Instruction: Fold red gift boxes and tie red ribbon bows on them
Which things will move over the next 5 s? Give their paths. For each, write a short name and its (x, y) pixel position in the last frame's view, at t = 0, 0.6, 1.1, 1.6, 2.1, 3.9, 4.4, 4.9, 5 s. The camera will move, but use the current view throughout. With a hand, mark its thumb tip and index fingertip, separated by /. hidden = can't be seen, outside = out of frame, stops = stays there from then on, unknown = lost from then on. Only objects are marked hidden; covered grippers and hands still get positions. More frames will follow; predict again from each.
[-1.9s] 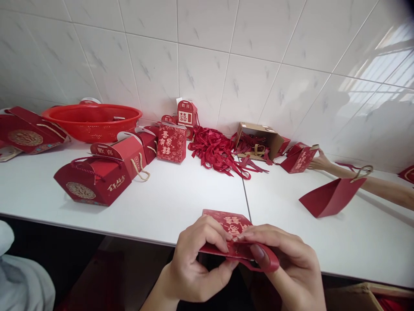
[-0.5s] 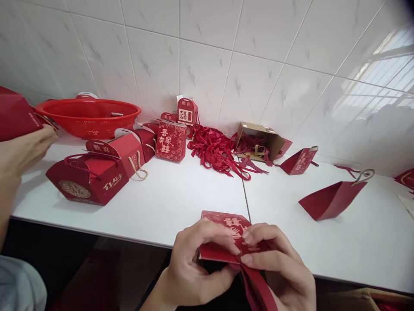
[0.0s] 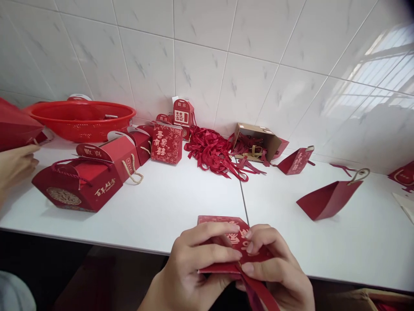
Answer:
red patterned gift pouch with red strap: (230, 244) (232, 241) (252, 212) (290, 176) stops
red patterned gift pouch: (166, 143) (166, 143) (166, 143) (166, 137) (185, 152) (196, 249) (204, 238) (210, 228) (213, 262)
gold handle strap: hidden hidden hidden hidden hidden hidden (252, 151) (250, 144) (256, 138)
left hand: (236, 273)/(248, 262) (240, 252)/(251, 251) (219, 217)/(210, 194) (183, 157)/(160, 140) (187, 167)/(180, 150) (193, 212)/(188, 225) unknown
right hand: (242, 276)/(244, 276) (245, 256)/(249, 245) (257, 227)/(264, 209) (269, 219)/(277, 209) (251, 216)/(254, 205) (239, 164)/(242, 160) (248, 153)/(251, 151) (249, 146)/(249, 145) (255, 149)/(255, 149)

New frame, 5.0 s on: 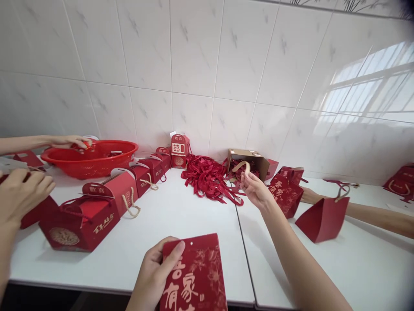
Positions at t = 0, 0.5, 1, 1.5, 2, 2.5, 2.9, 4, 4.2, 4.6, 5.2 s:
red patterned gift pouch: (194, 276) hidden outside (183, 310) (212, 300) (220, 303) outside (211, 305) (221, 295) (231, 290) (215, 289)
gold handle strap: (243, 165) (312, 272) (311, 306) (352, 253) outside (256, 250) (239, 278) outside outside outside outside
left hand: (188, 241)/(184, 254) outside outside (186, 245)/(190, 247) (214, 260)/(217, 263) (205, 310)/(226, 281) (215, 268)/(224, 244) outside/(240, 303) outside/(240, 308) outside/(238, 306) outside
right hand: (242, 175)/(243, 174) (257, 288)/(257, 268) (257, 310)/(259, 306) (294, 287)/(297, 269) (227, 259)/(225, 265) (228, 277)/(237, 265) outside/(235, 308) (221, 301)/(227, 281) (219, 308)/(218, 286) (224, 295)/(224, 284) (228, 309)/outside

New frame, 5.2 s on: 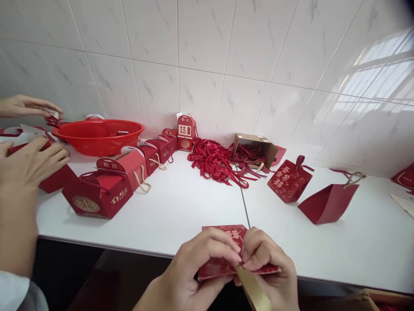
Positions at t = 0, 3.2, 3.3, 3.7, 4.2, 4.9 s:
red patterned gift pouch: (232, 251) (313, 195) stops
red satin ribbon: hidden hidden (315, 261) (282, 245) (273, 243) (270, 238)
left hand: (228, 275)/(245, 269) (234, 203)/(235, 196) (227, 202)/(233, 202) (223, 206)/(224, 196) (203, 218)/(211, 241) (245, 198)/(251, 201)

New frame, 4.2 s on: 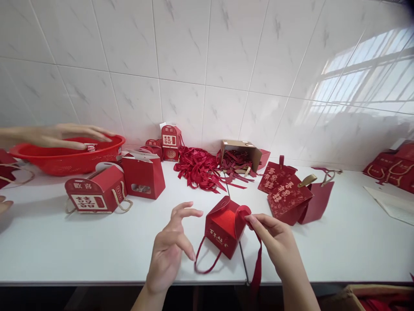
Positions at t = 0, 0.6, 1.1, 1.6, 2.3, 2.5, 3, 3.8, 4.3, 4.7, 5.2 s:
red gift box with cord handle: (225, 227) (229, 229) (228, 230) (224, 237) (219, 252) (220, 253) (218, 250) (211, 237) stops
red satin ribbon: (259, 255) (256, 249) (248, 240) (233, 231) (217, 221) (214, 220) (214, 220) (223, 221) (207, 219) (210, 216) (212, 215)
left hand: (181, 239)/(193, 263) (231, 208)/(236, 211) (227, 203)/(233, 196) (210, 214)/(211, 211) (203, 227)/(200, 214) (205, 230)/(201, 214) (201, 216)/(202, 227) (194, 216)/(183, 235) (177, 227)/(175, 239) (184, 221)/(185, 209) (174, 177)/(173, 175)
right hand: (248, 218)/(243, 222) (243, 214)/(238, 218) (245, 214)/(239, 213) unknown

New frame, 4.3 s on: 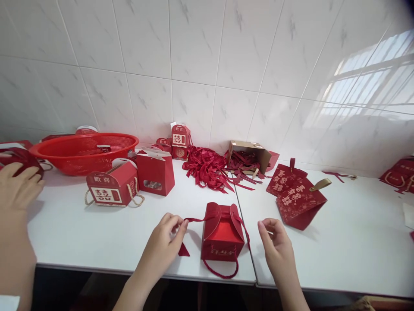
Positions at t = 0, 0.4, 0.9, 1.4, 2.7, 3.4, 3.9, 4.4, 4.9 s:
red gift box with cord handle: (223, 233) (223, 233) (223, 233) (223, 233) (223, 233) (223, 233) (223, 233) (227, 246) (223, 247)
red satin ribbon: (217, 217) (220, 213) (226, 212) (228, 213) (224, 190) (221, 216) (222, 219) (228, 225) (225, 220)
left hand: (189, 222)/(186, 234) (195, 217)/(195, 206) (189, 174)/(188, 172) (220, 137)/(222, 142) (222, 176)/(226, 168) (171, 212)/(169, 208) (205, 209)/(196, 218) (221, 226)/(213, 248) (214, 227)/(226, 226)
right hand: (257, 223)/(258, 229) (256, 222)/(246, 224) (276, 190)/(273, 191) (273, 146)/(261, 150) (242, 191)/(225, 191) (284, 220)/(285, 217) (238, 213)/(243, 210) (247, 212)/(247, 223) (226, 225)/(224, 230)

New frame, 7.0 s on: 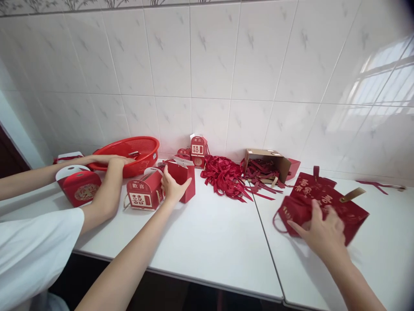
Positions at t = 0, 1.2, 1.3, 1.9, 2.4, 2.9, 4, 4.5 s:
red gift box with cord handle: (299, 214) (320, 216) stops
red satin ribbon: (301, 201) (326, 205) stops
red gift box with window: (180, 181) (236, 238) (236, 241) (236, 250) (237, 255) (232, 262) stops
left hand: (189, 178)/(169, 167) (228, 251)/(233, 247) (232, 256)/(238, 248) (245, 245)/(257, 242) (244, 244)/(250, 244) (237, 263)/(240, 261) (234, 263)/(238, 265) (232, 262)/(238, 269)
right hand: (287, 217)/(304, 201) (253, 229)/(248, 238) (256, 232)/(248, 240) (255, 235)/(248, 247) (256, 236)/(248, 248) (252, 257)/(248, 269) (250, 260)/(247, 274) (249, 261)/(247, 272)

